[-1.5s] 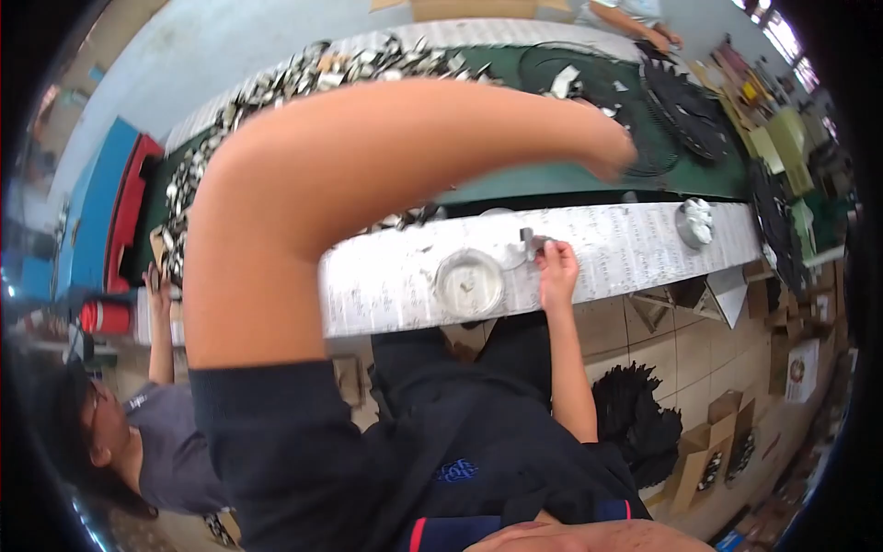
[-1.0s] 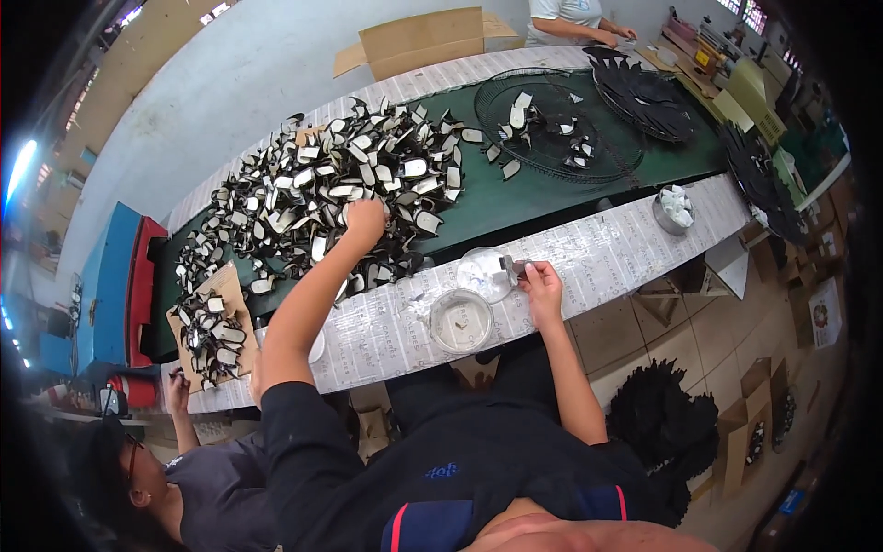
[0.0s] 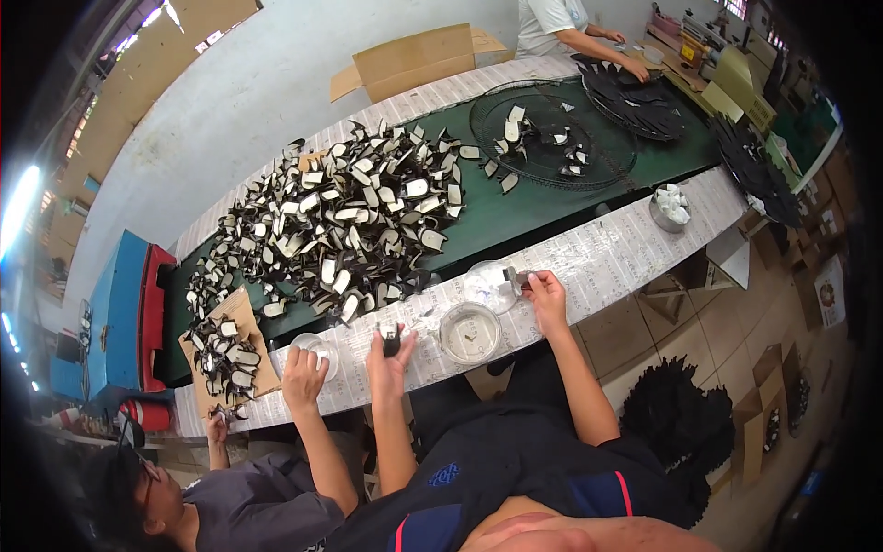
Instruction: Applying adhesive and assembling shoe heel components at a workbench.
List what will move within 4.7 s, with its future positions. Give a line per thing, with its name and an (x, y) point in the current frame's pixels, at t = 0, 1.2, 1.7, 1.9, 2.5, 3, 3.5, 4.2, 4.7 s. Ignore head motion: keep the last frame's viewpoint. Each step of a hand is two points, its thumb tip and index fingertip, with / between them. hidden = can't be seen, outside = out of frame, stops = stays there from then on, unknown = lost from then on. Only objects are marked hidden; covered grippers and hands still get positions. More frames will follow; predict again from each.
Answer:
small metal applicator tool with white pad: (517, 279) (469, 337) (471, 341) (477, 342) (473, 329) (482, 316) (493, 316) (472, 329) (505, 302)
black and white shoe heel piece: (390, 337) (448, 328) (449, 328) stops
left hand: (371, 334)/(386, 328) (443, 336)/(449, 323) (443, 335)/(449, 323) (443, 333)/(450, 322) (450, 333)/(456, 321) (448, 334)/(452, 321) (440, 335)/(454, 326) stops
right hand: (532, 275)/(530, 278) (474, 357)/(476, 346) (476, 356)/(479, 346) (482, 356)/(487, 346) (480, 344)/(483, 334) (485, 331)/(490, 321) (499, 330)/(506, 321) (477, 344)/(483, 336) (512, 315)/(520, 307)

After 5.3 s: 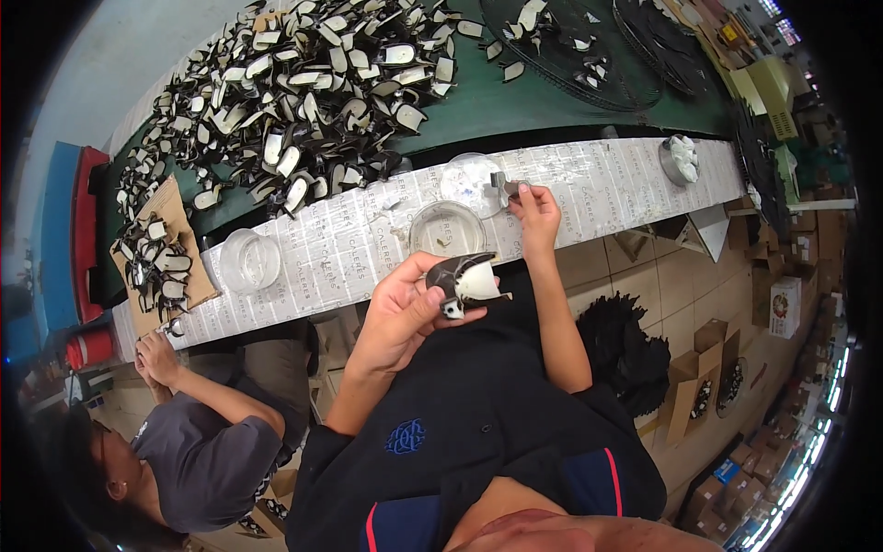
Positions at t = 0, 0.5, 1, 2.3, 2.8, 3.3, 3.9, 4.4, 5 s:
small metal applicator tool with white pad: (504, 186) (506, 187) (503, 187) (502, 184) (493, 187) (499, 187) (520, 201) (456, 249) (449, 255)
black and white shoe heel piece: (464, 280) (487, 293) (494, 300) hidden hidden hidden hidden hidden hidden
black and white shoe heel piece: hidden hidden hidden hidden (313, 55) (312, 84) (379, 208) (426, 234) (425, 236)
left hand: (436, 282)/(455, 269) (462, 298)/(477, 282) (477, 317)/(489, 284) (359, 78)/(358, 63) (326, 53)/(322, 56) (294, 86)/(308, 73) (363, 221)/(371, 207) (424, 248)/(424, 227) (422, 251)/(424, 231)
right hand: (524, 187)/(521, 189) (529, 189)/(525, 189) (526, 189)/(521, 188) (520, 186)/(517, 187) (508, 189)/(506, 188) (515, 190)/(512, 189) (536, 208)/(536, 207) (459, 277)/(466, 265) (455, 279)/(463, 269)

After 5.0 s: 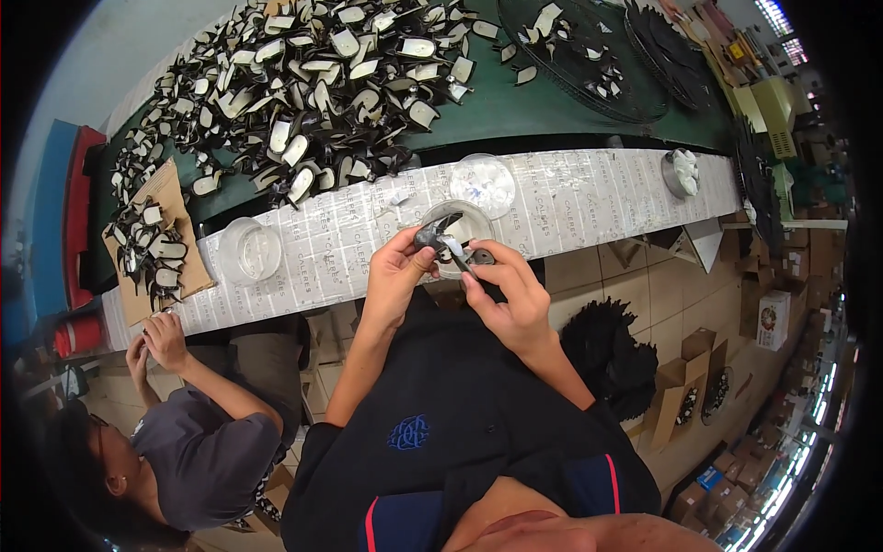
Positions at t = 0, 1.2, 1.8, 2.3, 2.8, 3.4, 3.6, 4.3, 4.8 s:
small metal applicator tool with white pad: (465, 255) (489, 237) (485, 241) (481, 243) (509, 234) (478, 245) (480, 244) (498, 237) (560, 200)
black and white shoe heel piece: (437, 235) (454, 236) (444, 232) (444, 235) (449, 236) (446, 235) (445, 234) (453, 232) (470, 253)
left hand: (434, 249)/(435, 229) (445, 250)/(446, 232) (438, 240)/(443, 228) (435, 239)/(442, 231) (432, 239)/(443, 233) (436, 238)/(444, 235) (435, 238)/(444, 233) (435, 234)/(445, 233) (448, 259)/(459, 248)
right hand: (469, 280)/(479, 270) (488, 258)/(496, 249) (488, 261)/(499, 253) (485, 266)/(494, 256) (509, 257)/(521, 247) (479, 264)/(490, 255) (481, 266)/(492, 254) (499, 257)/(512, 249) (571, 206)/(573, 204)

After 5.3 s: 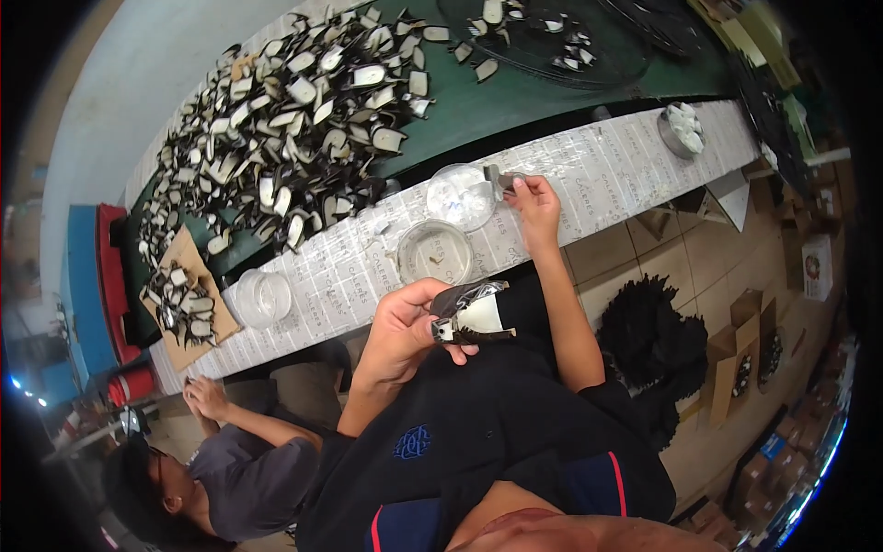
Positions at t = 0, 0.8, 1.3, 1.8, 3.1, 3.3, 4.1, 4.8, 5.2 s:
small metal applicator tool with white pad: (498, 181) (492, 186) (497, 185) (502, 182) (516, 179) (526, 150) (548, 129) (572, 106) (561, 229)
black and white shoe heel piece: (472, 312) (499, 292) hidden hidden hidden hidden hidden hidden hidden
clear round adhesive bowl: (436, 255) (436, 255) (436, 255) (436, 255) (440, 256) (458, 241) (479, 225) (497, 212) (497, 212)
left hand: (438, 321)/(463, 301) (468, 293)/(488, 267) outside unknown
right hand: (519, 180)/(517, 181) (509, 183)/(508, 182) (513, 181)/(511, 183) (519, 180)/(517, 181) (535, 180)/(530, 182) (539, 148)/(533, 146) (727, 27)/(702, 25) (604, 111)/(596, 109) (585, 237)/(584, 232)

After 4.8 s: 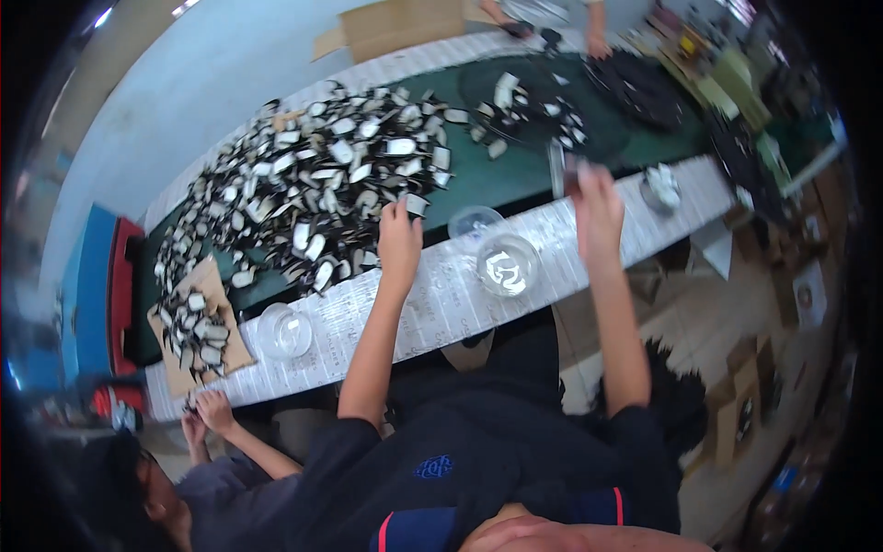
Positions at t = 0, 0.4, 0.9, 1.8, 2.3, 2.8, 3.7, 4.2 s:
small metal applicator tool with white pad: (564, 171) (559, 276) (514, 290) (477, 319) (476, 319) (486, 317) (494, 306) (505, 304)
black and white shoe heel piece: hidden hidden (428, 274) (455, 311) (458, 311) (458, 312) (470, 315) (465, 318)
left hand: (419, 221)/(410, 201) (407, 193)/(402, 191) (410, 278)/(420, 277) (452, 322)/(454, 311) (452, 321)/(454, 310) (454, 321)/(455, 310) (459, 325)/(460, 313) (447, 326)/(457, 319)
right hand: (588, 172)/(582, 172) (580, 280)/(578, 276) (523, 300)/(528, 295) (480, 337)/(485, 330) (479, 336)/(485, 327) (491, 334)/(498, 325) (496, 322)/(502, 313) (507, 321)/(517, 313)

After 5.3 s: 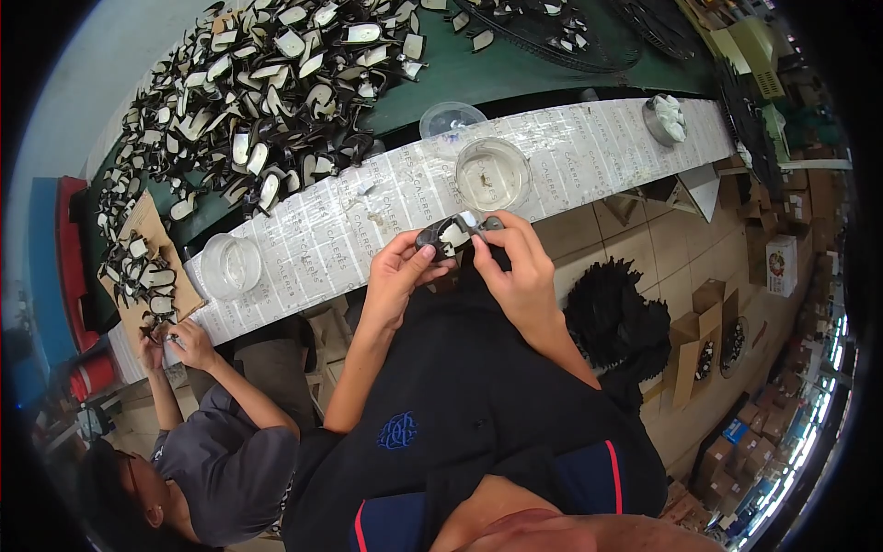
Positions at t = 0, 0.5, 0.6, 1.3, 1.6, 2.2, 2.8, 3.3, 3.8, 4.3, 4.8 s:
small metal applicator tool with white pad: (480, 225) (475, 231) (467, 235) (488, 222) (491, 221) (466, 243) (538, 180) (536, 139) (542, 141) (535, 143) (536, 132)
black and white shoe heel piece: (444, 236) (438, 236) (436, 236) (439, 229) (440, 231) (440, 235) (412, 244) (416, 222) hidden hidden hidden
left hand: (428, 247)/(435, 236) (420, 243)/(433, 239) (421, 241)/(432, 238) (419, 236)/(430, 234) (418, 237)/(431, 236) (427, 242)/(436, 230) (412, 257)/(428, 229) (415, 225)/(434, 202) (420, 13)/outside (352, 112)/(336, 113) (300, 103)/(294, 98)
right hand: (482, 243)/(491, 234) (481, 249)/(491, 242) (474, 253)/(484, 246) (489, 243)/(500, 233) (494, 241)/(507, 232) (470, 264)/(479, 253) (560, 185)/(558, 181) (554, 141)/(549, 141) (552, 140)/(549, 143) (548, 145)/(545, 147) (554, 131)/(549, 135)

